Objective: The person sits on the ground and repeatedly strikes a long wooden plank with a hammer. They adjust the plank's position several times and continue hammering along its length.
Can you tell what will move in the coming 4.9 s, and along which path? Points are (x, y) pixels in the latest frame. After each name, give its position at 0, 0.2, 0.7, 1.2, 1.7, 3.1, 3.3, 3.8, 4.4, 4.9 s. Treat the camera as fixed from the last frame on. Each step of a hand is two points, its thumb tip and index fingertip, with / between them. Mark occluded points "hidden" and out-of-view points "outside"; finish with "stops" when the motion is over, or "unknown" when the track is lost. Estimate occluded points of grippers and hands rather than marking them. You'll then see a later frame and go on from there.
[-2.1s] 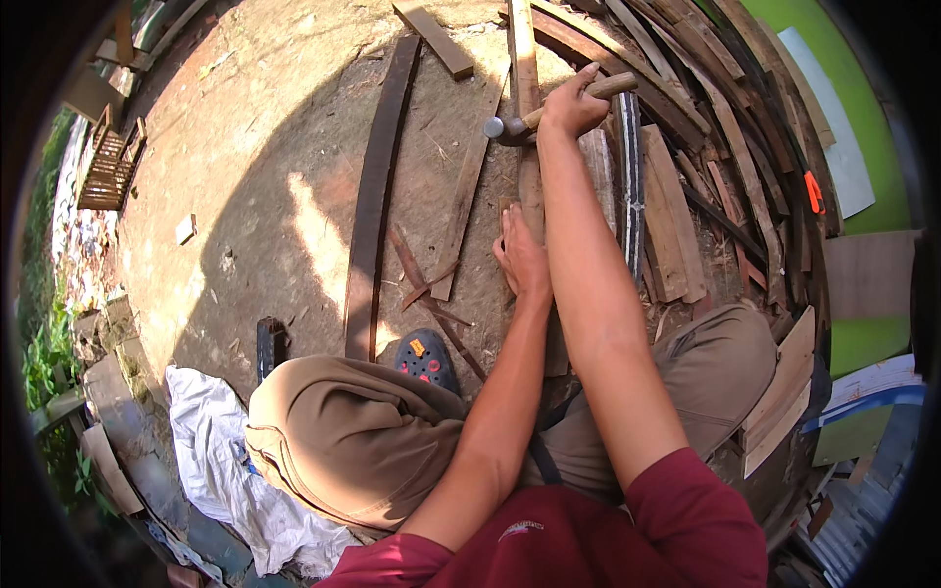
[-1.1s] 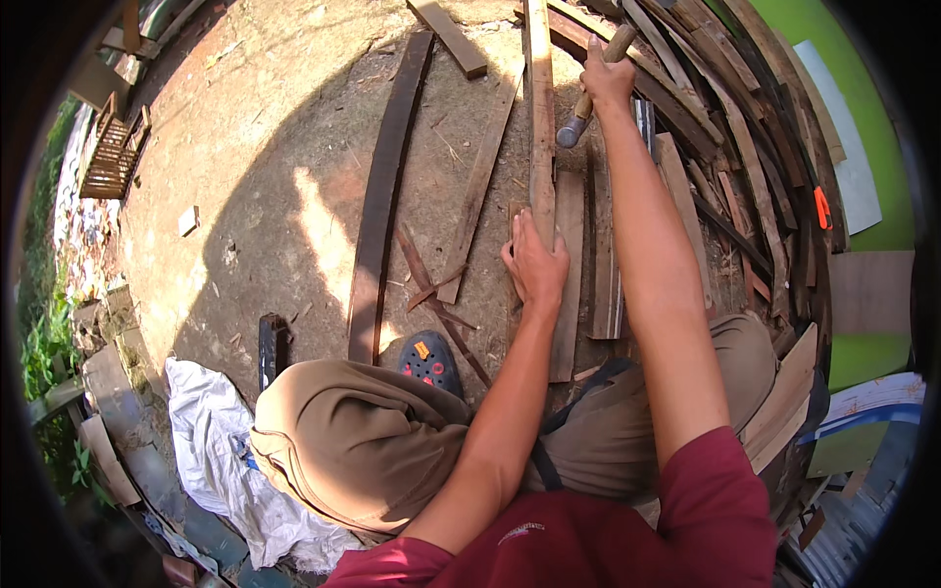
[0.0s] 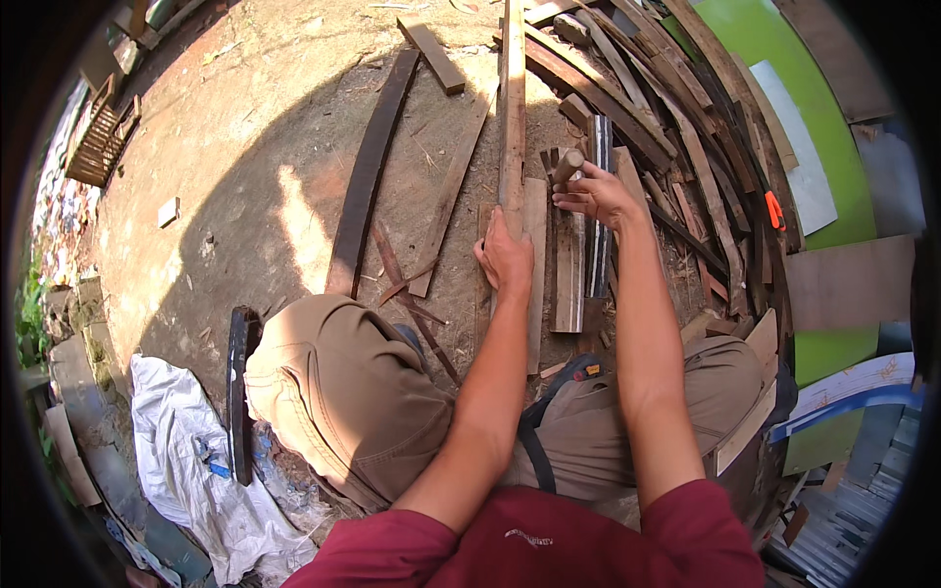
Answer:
claw hammer with wooden handle: (565, 169) (531, 195) (556, 194) (494, 162) (512, 165) (566, 158) (534, 147) (540, 129) (546, 135) (572, 154)
long light wooden plank: (512, 154) (516, 145) (512, 139) (520, 135) (520, 128) (517, 145) (513, 146) (515, 152) (518, 156) (518, 148)
right hand: (569, 173)/(564, 172) (561, 182)/(549, 189) (550, 172)/(548, 182) (489, 166)/(509, 168) (494, 165)/(515, 168) (545, 155)/(562, 164) (526, 154)/(545, 154) (547, 137)/(540, 125) (555, 141)/(543, 129) (580, 167)/(588, 154)

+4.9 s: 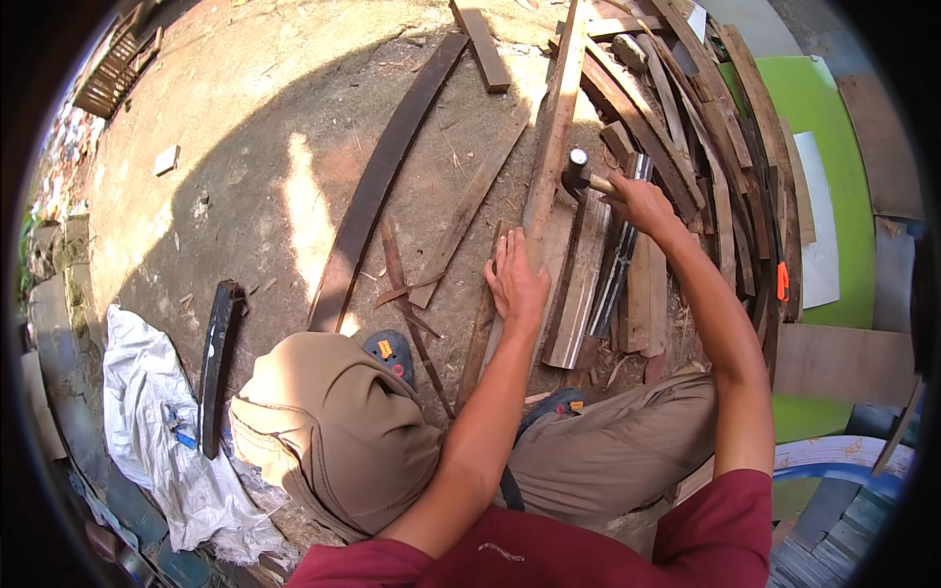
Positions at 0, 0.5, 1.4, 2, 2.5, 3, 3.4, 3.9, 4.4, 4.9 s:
claw hammer with wooden handle: (601, 184) (576, 159) (584, 165) (613, 195) (570, 155) (583, 166) (597, 195) (593, 160) (576, 163) (593, 174)
right hand: (607, 200)/(617, 187) (581, 172)/(593, 161) (606, 168)/(598, 160) (616, 214)/(617, 197) (590, 155)/(586, 153) (606, 168)/(599, 162) (612, 200)/(609, 190) (605, 173)/(602, 161) (598, 167)/(593, 162) (609, 180)/(604, 173)

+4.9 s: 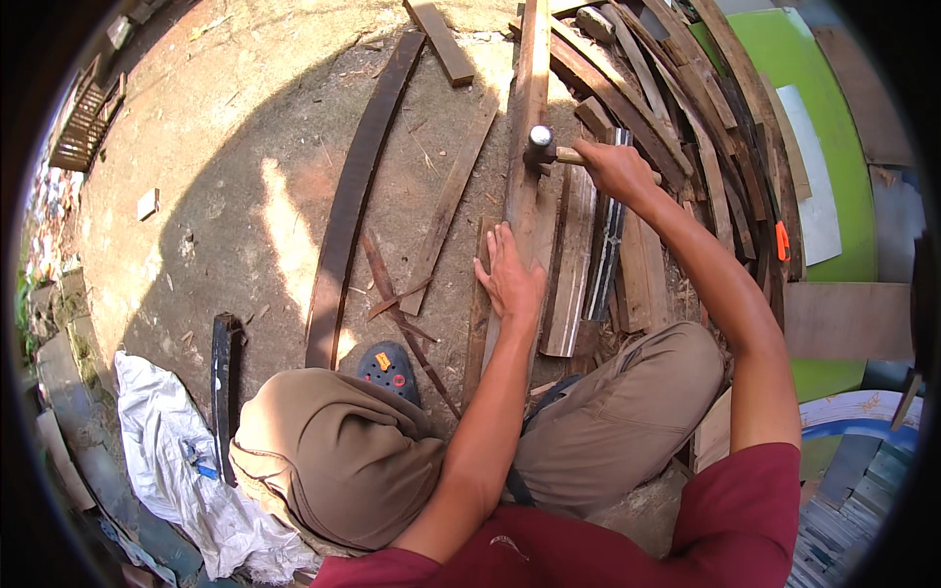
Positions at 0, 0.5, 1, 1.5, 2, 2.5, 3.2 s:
claw hammer with wooden handle: (572, 156) (565, 155) (573, 154) (575, 159) (543, 146) (563, 183) (545, 157)
long light wooden plank: (523, 165) (521, 168) (522, 158) (517, 154) (519, 152) (520, 147) (520, 143)
right hand: (589, 160)/(583, 153) (579, 169)/(587, 164) (580, 170)/(585, 164) (575, 175)/(583, 170) (557, 167)/(571, 144) (580, 195)/(582, 179) (558, 165)/(572, 152)

